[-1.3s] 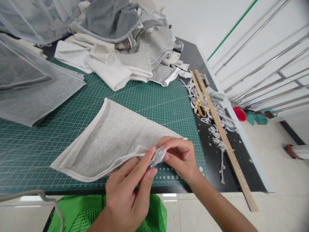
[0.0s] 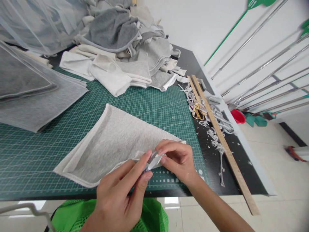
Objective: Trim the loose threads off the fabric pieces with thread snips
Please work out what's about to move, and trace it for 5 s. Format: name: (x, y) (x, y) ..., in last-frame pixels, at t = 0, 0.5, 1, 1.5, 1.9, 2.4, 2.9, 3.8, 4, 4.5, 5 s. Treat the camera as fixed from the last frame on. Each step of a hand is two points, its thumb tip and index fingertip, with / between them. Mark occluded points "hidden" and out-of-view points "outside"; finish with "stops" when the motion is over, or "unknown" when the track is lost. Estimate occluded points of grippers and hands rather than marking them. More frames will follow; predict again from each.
thread snips: (148, 165) (148, 165) (148, 166) (148, 165) (146, 166) (148, 166) (144, 166) (147, 167) (142, 166) (145, 167) (147, 166)
left hand: (145, 172)/(152, 154) (144, 172)/(151, 155) (146, 173)/(152, 155) (144, 172)/(152, 155) (143, 175)/(149, 154) (144, 174)/(152, 155) (140, 174)/(147, 153) (141, 175)/(150, 156) (139, 174)/(147, 155) (143, 175)/(148, 154) (141, 174)/(149, 156)

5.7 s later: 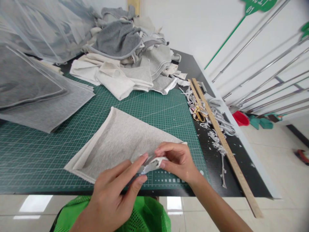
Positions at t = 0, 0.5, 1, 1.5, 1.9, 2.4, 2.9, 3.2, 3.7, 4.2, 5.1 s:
thread snips: (144, 168) (144, 170) (147, 170) (146, 169) (145, 169) (146, 168) (147, 168) (144, 168) (145, 170) (131, 164) (126, 152)
left hand: (140, 175)/(147, 155) (139, 177)/(147, 157) (143, 175)/(151, 156) (142, 176)/(150, 158) (140, 176)/(148, 158) (142, 175)/(150, 156) (141, 175)/(150, 158) (139, 176)/(147, 159) (140, 177)/(148, 159) (131, 170)/(136, 152) (131, 155)/(132, 141)
right hand: (158, 166)/(155, 155) (154, 168)/(152, 165) (155, 168)/(153, 163) (154, 169)/(152, 164) (154, 169)/(153, 164) (154, 169)/(152, 164) (154, 169)/(153, 163) (154, 169)/(152, 165) (154, 170)/(153, 166) (151, 160)/(150, 156) (144, 167)/(143, 157)

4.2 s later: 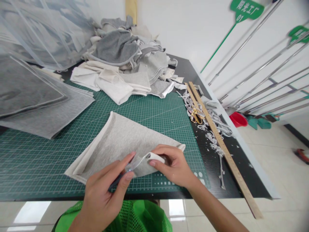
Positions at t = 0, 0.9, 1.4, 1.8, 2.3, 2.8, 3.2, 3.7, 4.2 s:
thread snips: (130, 167) (126, 155) stops
left hand: (130, 173)/(135, 155) (130, 158)/(131, 144) (129, 157)/(131, 144) stops
right hand: (150, 162)/(149, 159) (143, 170)/(142, 160) (141, 161)/(142, 165) (168, 147)/(165, 151) (209, 123)/(207, 122) (204, 127)/(198, 122) (155, 173)/(148, 166) (152, 164)/(147, 165) (206, 132)/(201, 127)

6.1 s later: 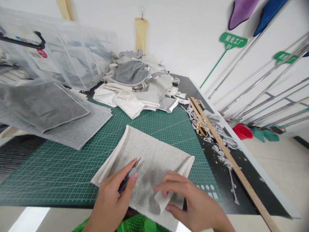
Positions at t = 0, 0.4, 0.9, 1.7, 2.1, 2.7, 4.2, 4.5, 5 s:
thread snips: (132, 171) (132, 171) (132, 171) (112, 156) (119, 156) (121, 152) outside (27, 87) (85, 115)
light gray fabric piece: (147, 171) (148, 172) (149, 171) (150, 169) (151, 168) (151, 167) (40, 100) (43, 105) (35, 103)
left hand: (135, 177)/(137, 161) (135, 178)/(136, 161) (134, 178)/(136, 161) (121, 159)/(113, 152) (122, 155)/(119, 156) (123, 153)/(122, 157) (12, 80)/outside (21, 86)/outside (92, 113)/(99, 121)
right hand: (170, 205)/(153, 191) (168, 227)/(161, 203) (176, 210)/(167, 208) (184, 190)/(177, 180) (190, 190)/(181, 179) (182, 162)/(189, 155) unknown

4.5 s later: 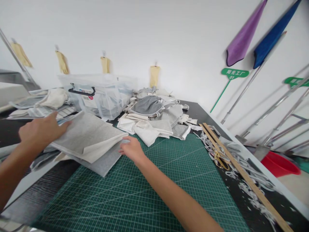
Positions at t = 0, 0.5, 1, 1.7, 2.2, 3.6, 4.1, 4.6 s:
thread snips: (82, 124) (116, 146) (142, 152) (141, 158) (142, 159) (145, 161) (125, 148) (135, 133)
dark gray fabric piece: (146, 105) (146, 105) (146, 105) (146, 105) (146, 105) (150, 101) (157, 116) (177, 159)
left hand: (78, 123)/(58, 115) (122, 145)/(124, 150) (148, 150)/(149, 155) (148, 156)/(150, 160) (148, 158)/(151, 159) (147, 160)/(152, 160) (134, 144)/(137, 143) (141, 148)/(146, 137)
right hand: (120, 148)/(121, 139) (152, 154)/(149, 150) (159, 157)/(157, 154) (159, 154)/(158, 153) (162, 151)/(160, 150) (163, 88)/(162, 90) unknown

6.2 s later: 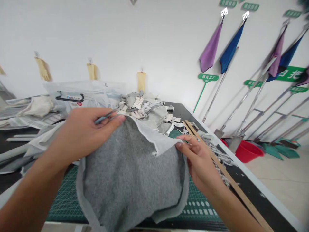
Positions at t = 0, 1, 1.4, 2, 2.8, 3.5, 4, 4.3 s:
thread snips: (106, 117) (134, 165) (128, 162) (121, 158) (124, 159) (125, 160) (124, 159) (123, 158)
dark gray fabric piece: (133, 174) (147, 182) (146, 180) (146, 180) (146, 180) (142, 171) (144, 170) (145, 172)
left hand: (109, 118)/(108, 122) (135, 164)/(138, 160) (127, 162)/(131, 158) (121, 158)/(122, 157) (124, 161)/(120, 159) (121, 160)/(123, 160) (122, 158)/(123, 159) (122, 156)/(122, 160)
right hand: (175, 143)/(177, 141) (155, 148)/(153, 148) (165, 144)/(162, 137) (161, 148)/(159, 148) (133, 140)/(133, 138) (128, 144)/(124, 142) (129, 145)/(129, 145) (132, 145)/(132, 145)

